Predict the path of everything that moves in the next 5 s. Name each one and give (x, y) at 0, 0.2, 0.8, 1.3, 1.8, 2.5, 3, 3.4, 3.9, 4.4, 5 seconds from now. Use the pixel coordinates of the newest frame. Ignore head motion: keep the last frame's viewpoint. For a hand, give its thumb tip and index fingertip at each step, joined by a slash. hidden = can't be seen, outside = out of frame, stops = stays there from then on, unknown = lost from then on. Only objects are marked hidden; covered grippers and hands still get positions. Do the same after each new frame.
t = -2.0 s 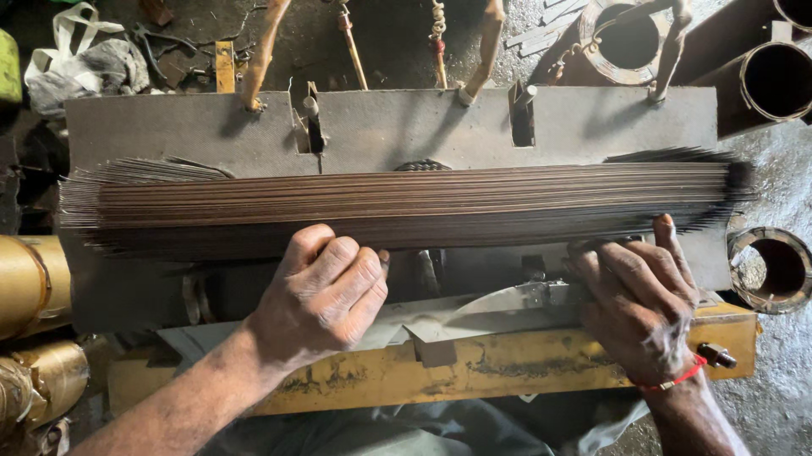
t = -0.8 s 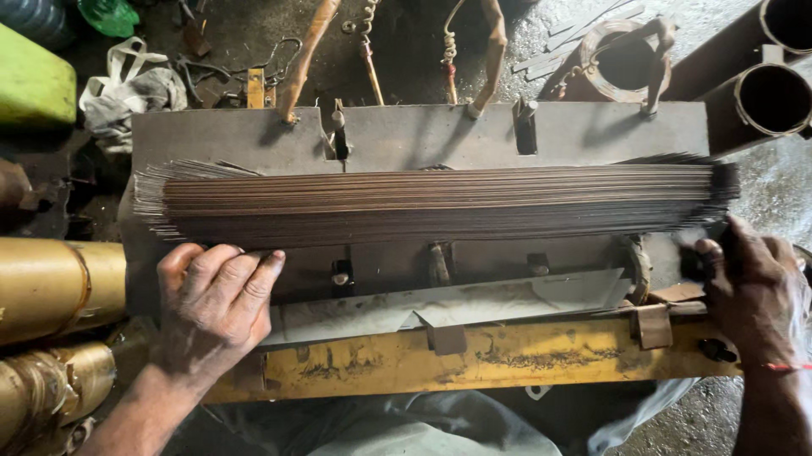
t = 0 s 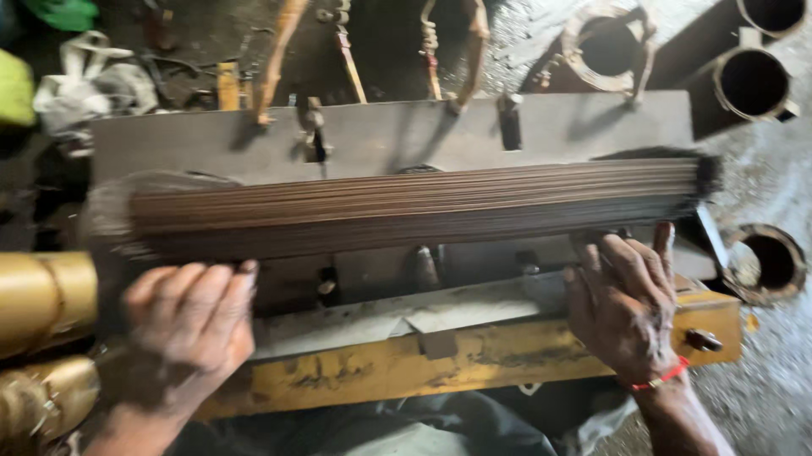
thin notched steel lamination strip: (425, 314) (425, 314) (392, 333) (394, 293) (239, 297) (223, 269) (219, 268) (304, 278) (380, 264) (378, 254) (386, 255)
left hand: (246, 288)/(245, 270) (252, 297)/(249, 273) (354, 369)/(353, 322) (214, 328)/(194, 312) (226, 319)/(196, 298) (220, 316)/(112, 275) (221, 304)/(124, 260) (196, 302)/(113, 271) (206, 282)/(213, 277) (237, 279)/(216, 287) (226, 287)/(215, 298)
right hand: (573, 271)/(583, 245) (546, 297)/(545, 254) (442, 357)/(438, 305) (503, 270)/(498, 267) (292, 288)/(272, 293) (253, 255)/(242, 264) (235, 261)/(224, 268) (240, 297)/(190, 268) (497, 264)/(491, 265) (505, 247)/(504, 256) (510, 258)/(492, 251)

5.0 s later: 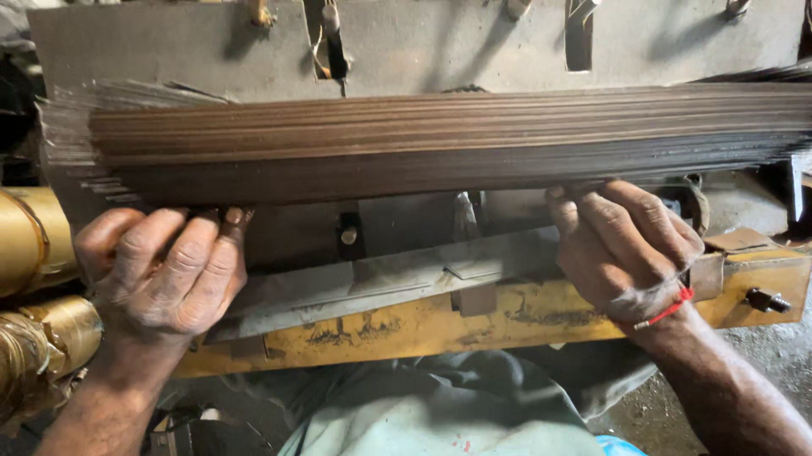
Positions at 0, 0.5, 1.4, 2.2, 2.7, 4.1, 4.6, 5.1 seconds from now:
thin notched steel lamination strip: (431, 266) (431, 266) (447, 236) (456, 266) (467, 291) (522, 233) (609, 220) (618, 187)
left hand: (229, 229)/(217, 242) (254, 231)/(236, 233) (397, 288)/(376, 225) (416, 310)/(396, 265) (424, 335)/(405, 329) (386, 246)/(406, 225) (614, 247)/(647, 211) (674, 187)/(662, 190)
right hand: (576, 201)/(557, 191) (568, 238)/(560, 205) (530, 263)/(528, 213) (550, 301)/(504, 221) (551, 313)/(510, 240) (755, 245)/(756, 230) (706, 257)/(731, 223) (745, 229)/(758, 181)

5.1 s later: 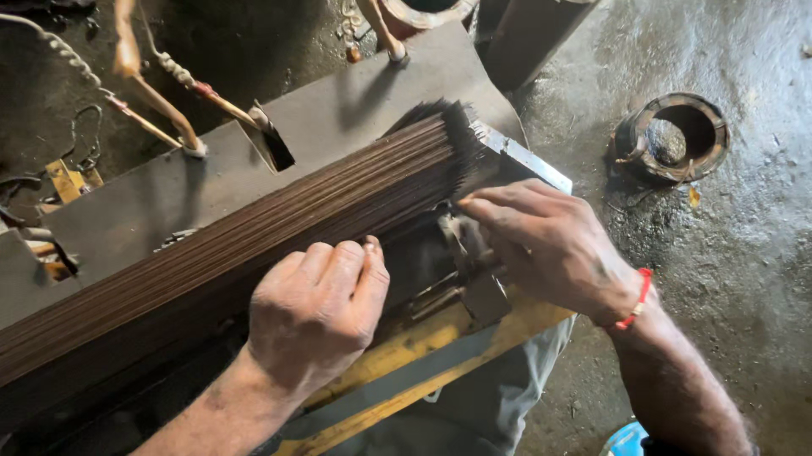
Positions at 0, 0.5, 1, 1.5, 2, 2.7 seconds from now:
thin notched steel lamination strip: (393, 238) (403, 229) (301, 287) (273, 308) (231, 314) hidden
left hand: (374, 249)/(366, 256) (381, 246)/(378, 256) (401, 257)/(394, 264) (242, 346)/(241, 338) (167, 358)/(166, 357) (162, 358)/(152, 383)
right hand: (493, 240)/(467, 201) (485, 247)/(460, 200) (487, 246)/(466, 203) (405, 269)/(392, 258) (349, 252)/(361, 263) (341, 293)/(320, 280)

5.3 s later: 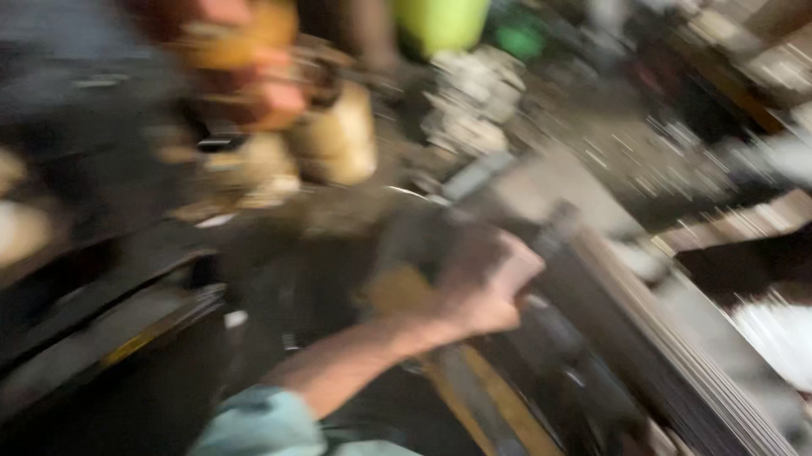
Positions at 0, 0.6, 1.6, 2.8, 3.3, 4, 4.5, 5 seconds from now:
thin notched steel lamination strip: (476, 399) (476, 399) (476, 399) outside outside (622, 448) (646, 438) (650, 454)
left hand: (529, 305)/(517, 284) (534, 304)/(521, 247) (512, 295)/(505, 242) outside (488, 329)/(513, 323) (485, 308)/(499, 302) (479, 320)/(484, 235) (484, 298)/(478, 224)
right hand: (614, 425)/(633, 407) (575, 392)/(596, 371) outside outside outside (545, 371)/(540, 349) (570, 357)/(566, 365) (571, 350)/(565, 359)

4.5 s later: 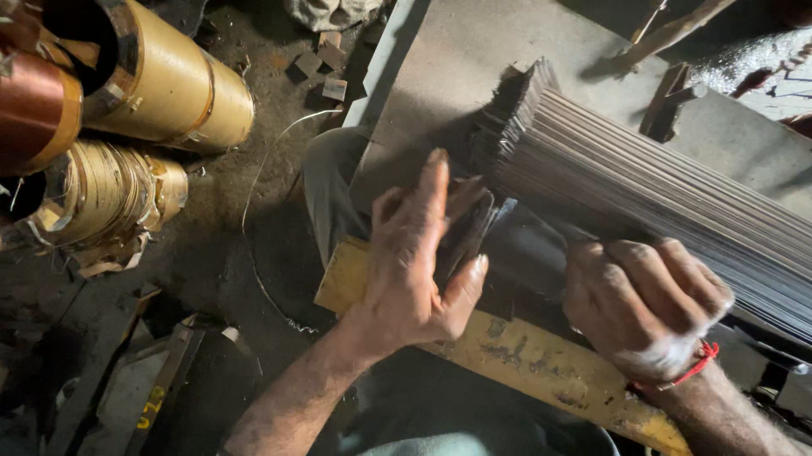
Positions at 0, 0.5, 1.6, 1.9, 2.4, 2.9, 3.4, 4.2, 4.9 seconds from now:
steel knife with wrapped handle: hidden hidden hidden hidden hidden hidden hidden outside (766, 406)
thin notched steel lamination strip: (723, 319) (733, 335) (744, 335) (739, 321) (723, 321) (718, 314) (707, 306) (680, 296) (702, 308)
left hand: (473, 264)/(430, 164) (467, 231)/(415, 143) (486, 205)/(423, 156) (479, 198)/(423, 139) (475, 208)/(438, 139) (484, 224)/(441, 156) (485, 221)/(439, 163) (648, 309)/(684, 303) (668, 301)/(691, 305)
right hand: (594, 248)/(595, 264) (594, 242)/(593, 262) (606, 252)/(613, 284) (601, 252)/(599, 265) (598, 270)/(591, 258) (563, 269)/(567, 243) (526, 283)/(535, 262) outside outside

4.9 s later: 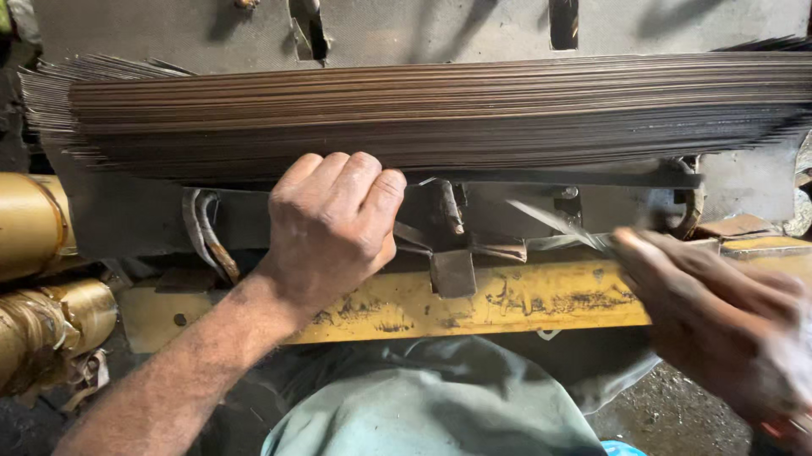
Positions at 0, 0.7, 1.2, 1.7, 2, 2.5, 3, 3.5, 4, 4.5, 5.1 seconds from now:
steel knife with wrapped handle: (577, 233) (552, 210) (519, 230) (524, 204) (502, 202) (648, 308) (750, 280) (742, 227) (750, 199) (776, 202) outside
thin notched steel lamination strip: (438, 177) (430, 171) (437, 177) (436, 175) (428, 169) (458, 166) hidden hidden hidden hidden hidden
left hand: (376, 190)/(384, 184) (370, 192)/(379, 176) (369, 187)/(385, 175) (369, 195)/(384, 175) (375, 183)/(384, 176) (451, 195)/(454, 179) (612, 218)/(629, 172) (638, 193)/(614, 200) (632, 201)/(613, 213) (638, 189)/(621, 190) (567, 213)/(563, 199)
right hand: (646, 278)/(627, 240) (606, 243)/(568, 215) (572, 261)/(539, 250) (595, 246)/(554, 210) (582, 269)/(529, 212) (725, 350)/(733, 328) (802, 333)/outside (778, 306)/(761, 264) (792, 267)/(776, 206) outside/(811, 230) outside

